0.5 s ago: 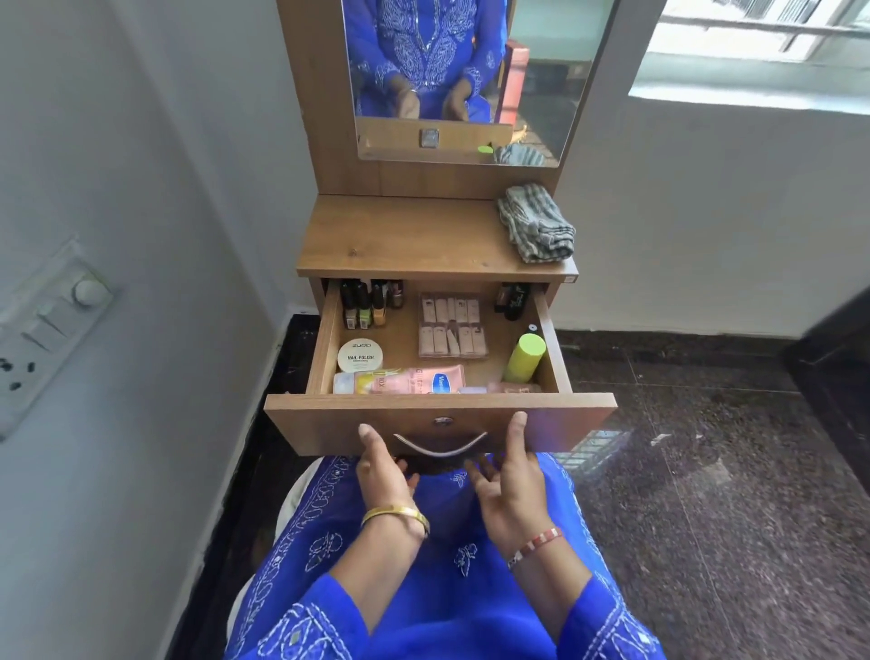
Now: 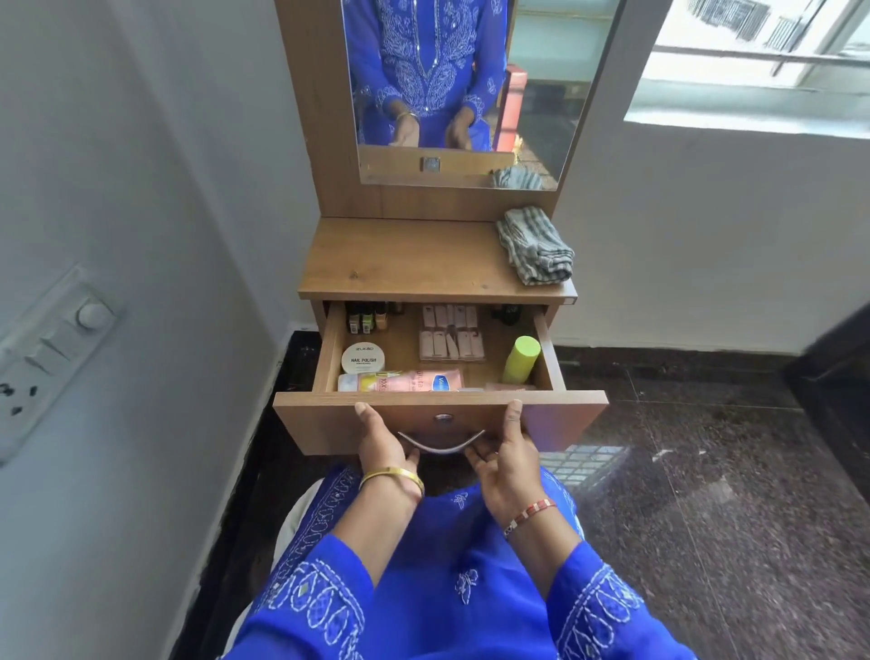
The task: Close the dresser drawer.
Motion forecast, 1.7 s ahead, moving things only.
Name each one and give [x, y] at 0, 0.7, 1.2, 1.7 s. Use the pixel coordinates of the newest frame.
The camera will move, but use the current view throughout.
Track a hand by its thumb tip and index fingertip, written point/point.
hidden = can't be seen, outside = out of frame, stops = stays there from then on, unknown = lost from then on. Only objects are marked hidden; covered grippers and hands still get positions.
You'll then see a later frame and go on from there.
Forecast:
wooden drawer with silver handle: [442, 416] [437, 351] [436, 320] [437, 323]
left hand: [360, 400]/[381, 408] [379, 330]/[398, 345] [413, 324]/[411, 317] [422, 324]/[406, 331]
right hand: [507, 401]/[495, 400] [495, 325]/[483, 337] [474, 317]/[473, 300] [485, 310]/[480, 310]

